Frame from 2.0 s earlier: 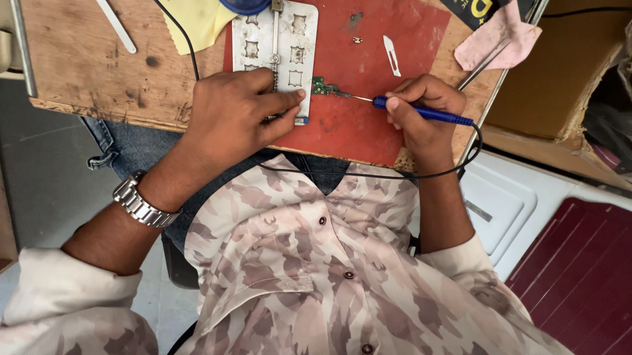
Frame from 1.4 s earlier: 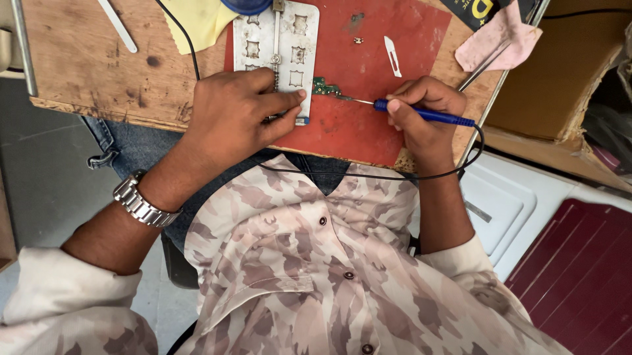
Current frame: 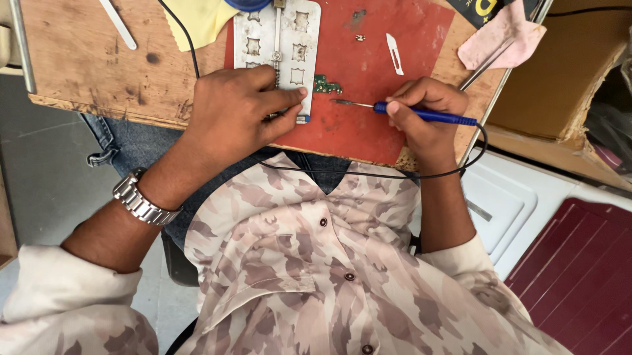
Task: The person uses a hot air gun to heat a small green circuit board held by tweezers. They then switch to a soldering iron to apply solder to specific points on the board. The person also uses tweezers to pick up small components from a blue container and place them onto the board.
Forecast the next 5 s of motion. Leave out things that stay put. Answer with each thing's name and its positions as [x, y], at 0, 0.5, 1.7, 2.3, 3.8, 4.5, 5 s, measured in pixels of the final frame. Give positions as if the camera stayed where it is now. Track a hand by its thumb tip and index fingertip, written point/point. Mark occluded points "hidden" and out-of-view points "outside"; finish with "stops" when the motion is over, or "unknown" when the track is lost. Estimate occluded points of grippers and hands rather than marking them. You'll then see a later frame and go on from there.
blue soldering iron: [408, 112] [409, 109] [421, 119] [422, 128] [405, 116] [415, 112] [409, 115]
right hand: [392, 101]/[401, 109] [394, 97]/[402, 105] [406, 105]/[413, 113] [402, 123]/[414, 118] [388, 110]/[394, 110] [399, 107]/[404, 105] [394, 108]/[405, 110]

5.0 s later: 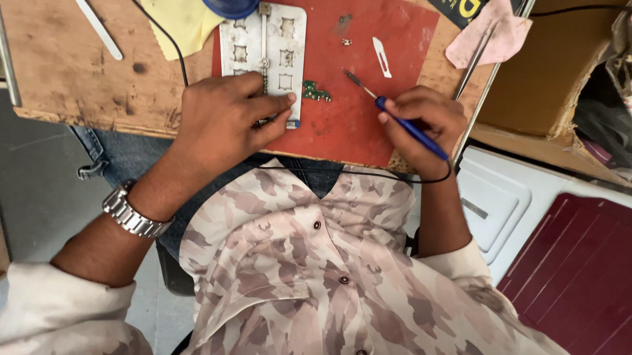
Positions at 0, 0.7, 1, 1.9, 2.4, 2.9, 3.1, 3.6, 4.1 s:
blue soldering iron: [399, 117] [410, 115] [421, 98] [393, 118] [389, 119] [404, 114] [403, 121] [397, 121] [394, 121]
right hand: [384, 111]/[394, 113] [398, 104]/[407, 112] [417, 81]/[414, 107] [373, 118]/[383, 111] [373, 121]/[382, 113] [389, 111]/[402, 112] [391, 117]/[403, 122] [377, 119]/[389, 115] [376, 121]/[388, 116]

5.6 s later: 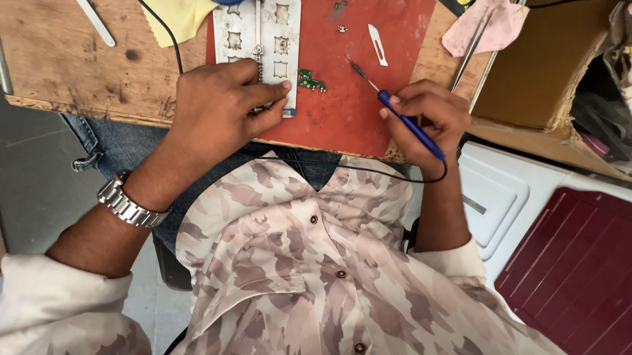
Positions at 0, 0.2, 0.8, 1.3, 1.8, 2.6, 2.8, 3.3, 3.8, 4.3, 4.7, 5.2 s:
blue soldering iron: [398, 112] [404, 110] [427, 96] [399, 110] [395, 109] [392, 110] [392, 111] [405, 105] [397, 134] [389, 126] [385, 123] [383, 124]
left hand: [283, 102]/[279, 96] [284, 101]/[278, 97] [282, 100]/[277, 97] [283, 103]/[277, 98] [284, 103]/[280, 96] [283, 99]/[278, 96] [284, 100]/[278, 96] [284, 100]/[276, 95] [284, 101]/[276, 97] [285, 100]/[280, 95] [284, 107]/[293, 85] [281, 114]/[300, 82]
right hand: [387, 107]/[401, 112] [397, 99]/[408, 107] [420, 80]/[425, 102] [388, 105]/[396, 103] [381, 102]/[387, 103] [379, 109]/[387, 106] [379, 111]/[386, 107] [392, 102]/[399, 101] [387, 122]/[394, 126] [377, 120]/[388, 119] [370, 116]/[381, 118] [369, 117]/[380, 121]

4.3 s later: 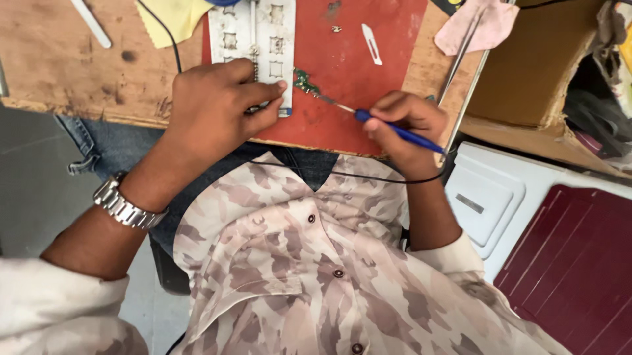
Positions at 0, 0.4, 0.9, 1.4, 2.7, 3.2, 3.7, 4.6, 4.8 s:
blue soldering iron: [384, 125] [381, 122] [379, 123] [379, 123] [354, 76] [375, 82] [380, 120] [380, 114] [380, 114]
left hand: [281, 101]/[275, 95] [280, 107]/[288, 85] [277, 114]/[295, 82] [280, 114]/[296, 83] [271, 124]/[265, 110] [280, 122]/[272, 107] [282, 130]/[272, 113] [282, 90]/[284, 67] [282, 90]/[282, 67]
right hand: [372, 119]/[384, 118] [366, 115]/[376, 117] [364, 116]/[375, 120] [364, 118]/[377, 121] [324, 91]/[338, 82] [349, 88]/[355, 75] [367, 116]/[377, 110] [367, 110]/[373, 109] [368, 110]/[373, 109]

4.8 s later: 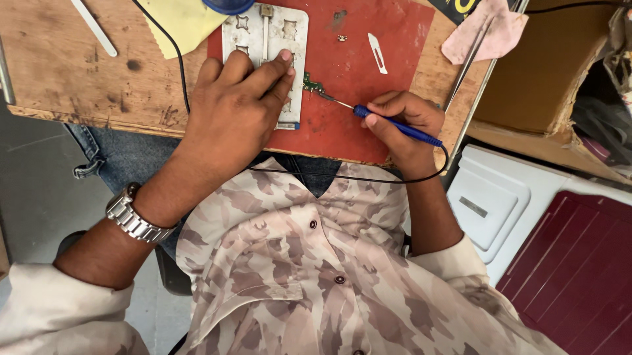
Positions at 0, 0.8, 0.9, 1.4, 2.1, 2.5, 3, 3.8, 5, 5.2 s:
blue soldering iron: [382, 119] [381, 120] [383, 118] [382, 119] [382, 118] [383, 117] [381, 115] [403, 96] [435, 99] [445, 88]
metal circuit board holder: [264, 67] [261, 67] [262, 67] [263, 66] [263, 66] [263, 66] [263, 64] [262, 65] [313, 113] [313, 113]
left hand: [285, 96]/[285, 73] [284, 95]/[283, 75] [284, 96]/[283, 76] [284, 93]/[284, 75] [283, 96]/[284, 75] [283, 94]/[284, 74] [284, 93]/[285, 73] [282, 95]/[285, 73] [267, 211]/[305, 162] [275, 336]/[313, 297]
right hand: [370, 115]/[375, 114] [370, 113]/[375, 113] [370, 113]/[375, 112] [370, 113]/[375, 114] [371, 112]/[376, 113] [371, 112]/[376, 112] [372, 110]/[376, 111] [398, 85]/[405, 96] [442, 78]/[429, 103] [448, 77]/[438, 99]

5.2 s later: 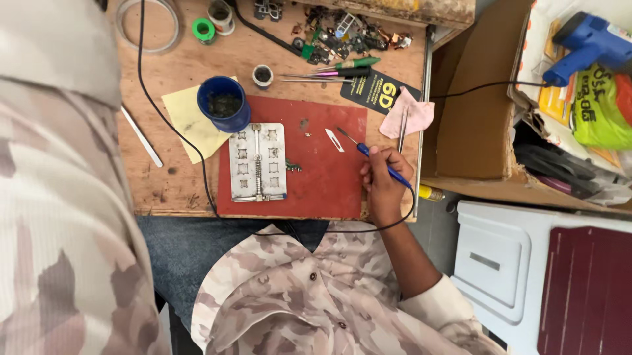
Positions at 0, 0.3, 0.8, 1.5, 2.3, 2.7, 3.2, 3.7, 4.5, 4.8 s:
blue soldering iron: [374, 158] [374, 162] [374, 162] [374, 167] [346, 171] [347, 173] [347, 174] [355, 170] [356, 176] [349, 176]
metal circuit board holder: [258, 162] [258, 162] [258, 162] [258, 162] [252, 148] stops
left hand: [234, 278]/[254, 247] [229, 311]/[247, 282] [229, 292]/[238, 269] [234, 151]/[226, 139] [260, 176]/[271, 153] [253, 182]/[274, 155] stops
right hand: [374, 150]/[372, 165] [373, 154]/[373, 169] [372, 155]/[372, 169] [372, 159]/[371, 172] [342, 171]/[348, 170] [342, 172]/[346, 171] [342, 173]/[347, 173] [351, 167]/[355, 168] [348, 176]/[356, 175] [342, 174]/[349, 175]

